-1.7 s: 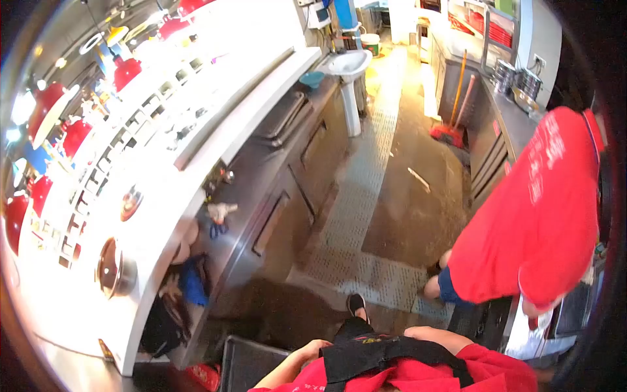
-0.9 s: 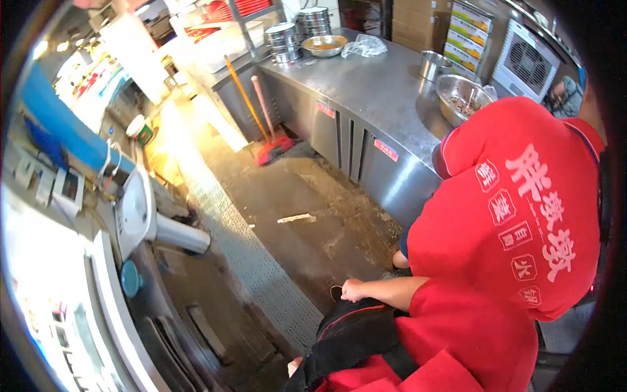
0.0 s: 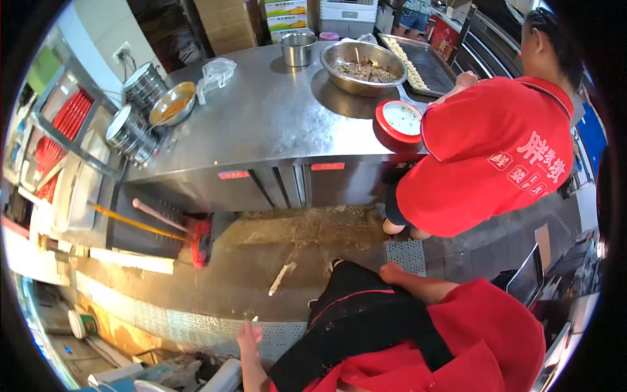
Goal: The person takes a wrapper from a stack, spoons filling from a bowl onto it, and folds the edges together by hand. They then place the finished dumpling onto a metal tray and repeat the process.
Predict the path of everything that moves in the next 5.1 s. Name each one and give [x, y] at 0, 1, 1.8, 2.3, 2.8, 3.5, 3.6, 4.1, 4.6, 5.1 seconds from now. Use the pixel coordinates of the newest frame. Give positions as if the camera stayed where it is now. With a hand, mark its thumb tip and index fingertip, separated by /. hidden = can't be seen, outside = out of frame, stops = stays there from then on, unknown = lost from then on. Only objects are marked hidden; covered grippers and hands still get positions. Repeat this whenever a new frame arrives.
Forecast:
left hand: [248, 321]/[253, 323] [237, 42]/[288, 11] [246, 13]/[271, 17] [293, 214]/[300, 218] [320, 277]/[321, 280] [391, 275]/[374, 273] [395, 277]/[378, 274] [357, 304]/[338, 306] [310, 282]/[297, 278] [269, 243]/[269, 237]
right hand: [379, 276]/[381, 276] [364, 245]/[365, 248] [321, 241]/[324, 247] [329, 289]/[330, 292] [352, 348]/[348, 350] [409, 363]/[405, 366] [410, 361]/[406, 362] [407, 333]/[403, 333] [374, 339]/[376, 344] [359, 289]/[358, 292]

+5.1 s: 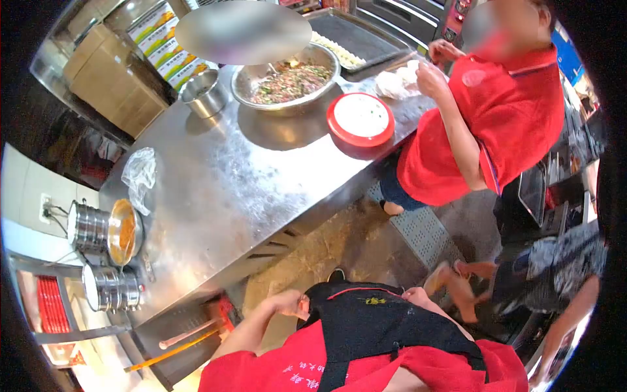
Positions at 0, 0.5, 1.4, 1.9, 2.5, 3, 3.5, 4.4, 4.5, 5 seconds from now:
clear plastic bag: [140, 177] [140, 177] [140, 177] [140, 177] [140, 177] [140, 177] [140, 177] [143, 175] [145, 173] [215, 193]
stack of round dumpling wrappers: [389, 84] [389, 84] [389, 84] [389, 84] [389, 84] [389, 84] [390, 84] [397, 62] [397, 54] [255, 69]
left hand: [306, 319]/[301, 313] [288, 314]/[289, 313] [301, 189]/[294, 189] [300, 155]/[294, 148] [284, 189]/[280, 183] [285, 205]/[279, 205] [195, 209]/[196, 210] [127, 173]/[126, 174] [128, 167]/[131, 169] [179, 164]/[187, 166]
right hand: [402, 296]/[403, 298] [380, 267]/[382, 265] [381, 76]/[391, 70] [395, 84]/[395, 87] [400, 88]/[397, 88] [398, 87]/[400, 91] [396, 79]/[391, 85] [403, 74]/[422, 76] [409, 63]/[429, 63] [308, 69]/[305, 70]

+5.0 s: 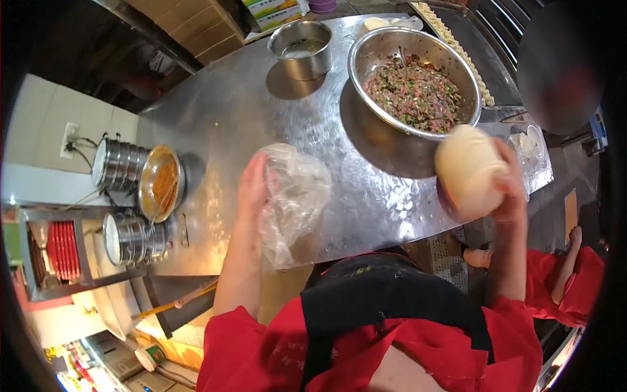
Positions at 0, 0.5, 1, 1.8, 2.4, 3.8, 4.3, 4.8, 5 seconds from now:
clear plastic bag: [292, 196] [312, 214] [299, 237] [240, 223] [360, 232] [335, 212] [348, 227] [332, 223] [347, 227]
stack of round dumpling wrappers: [470, 171] [291, 274] [313, 241] [327, 289] [344, 312] [342, 233] [364, 224] [354, 221] [348, 217]
left hand: [258, 155]/[267, 156] [286, 194]/[296, 193] [282, 205]/[293, 201] [215, 218]/[200, 195] [340, 242]/[343, 216] [316, 246]/[306, 222] [334, 240]/[338, 211] [338, 251]/[332, 227] [321, 238]/[318, 223]
right hand: [498, 175]/[478, 139] [298, 273]/[286, 253] [341, 232]/[338, 214] [343, 284]/[344, 263] [364, 312]/[359, 285] [336, 231]/[338, 216] [358, 230]/[350, 208] [355, 235]/[358, 203] [356, 236]/[348, 204]

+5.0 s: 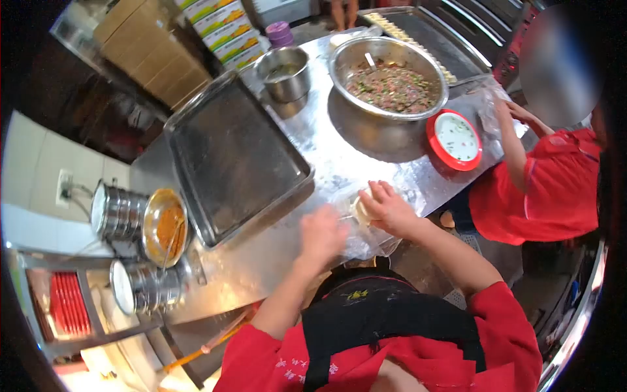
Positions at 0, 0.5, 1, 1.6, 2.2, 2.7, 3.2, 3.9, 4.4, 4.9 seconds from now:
stack of round dumpling wrappers: [363, 208] [379, 203] stops
single round dumpling wrapper: hidden hidden hidden [379, 194] [382, 193] [378, 143] [405, 145] [410, 162] [423, 162] [418, 154]
metal spoon: hidden hidden hidden [422, 90] [421, 85] [420, 80] [415, 138] [435, 147] [466, 150] [453, 142]
left hand: [346, 230]/[339, 218] [300, 208]/[292, 194] [394, 218]/[391, 203] [369, 195]/[370, 193] [378, 190]/[371, 184] [371, 137]/[374, 130] [380, 137]/[403, 127] [390, 150]/[411, 148] [407, 149]/[423, 149] [400, 144]/[416, 139]
right hand: [376, 223]/[362, 192] [400, 181]/[401, 175] [414, 106]/[414, 102] [434, 89]/[435, 90] [421, 102]/[423, 103] [428, 80]/[429, 86] [437, 156]/[431, 144] [450, 174]/[450, 161] [471, 161]/[472, 161] [467, 156]/[463, 152]

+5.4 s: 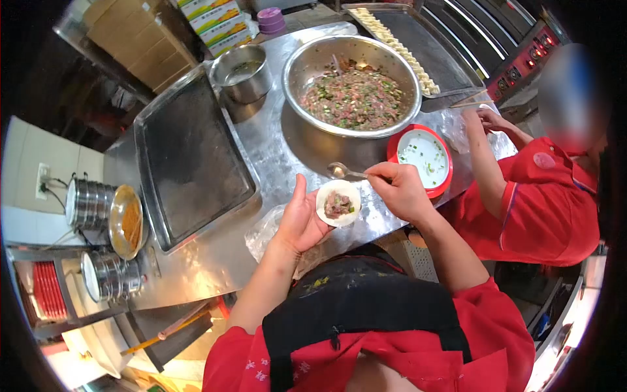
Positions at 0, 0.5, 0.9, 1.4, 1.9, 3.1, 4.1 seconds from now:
single round dumpling wrapper: [338, 203] [295, 200] [281, 197] [275, 210] [280, 231] [296, 227] [293, 229]
left hand: [298, 174]/[345, 184] [256, 191]/[296, 182] [243, 194]/[281, 177] [244, 206]/[274, 190] [271, 221]/[273, 205] [298, 243]/[293, 227] [293, 237]/[291, 225]
right hand: [370, 180]/[366, 177] [375, 115]/[375, 114] [305, 223]/[306, 217] [302, 234]/[301, 228] [297, 230]/[298, 226] [304, 231]/[305, 222] [304, 232]/[301, 221]

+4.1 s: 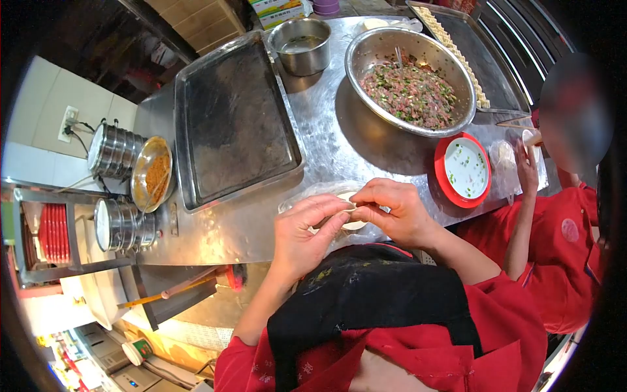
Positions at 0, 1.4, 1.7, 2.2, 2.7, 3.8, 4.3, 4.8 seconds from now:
single round dumpling wrapper: [347, 209] [353, 211] [361, 212] [360, 210] [361, 207] [357, 222] [345, 224] [343, 227]
left hand: [344, 217]/[345, 205] [350, 220]/[352, 204] [355, 225]/[360, 211] [353, 217]/[353, 205] [357, 215]/[355, 204] [343, 223]/[348, 212] [337, 224]/[344, 202] [340, 234]/[334, 185]
right hand: [357, 214]/[356, 202] [363, 214]/[371, 206] [365, 216]/[363, 200] [367, 215]/[371, 204] [369, 214]/[372, 200] [360, 223]/[360, 209] [354, 221]/[350, 210] [347, 223]/[347, 215]

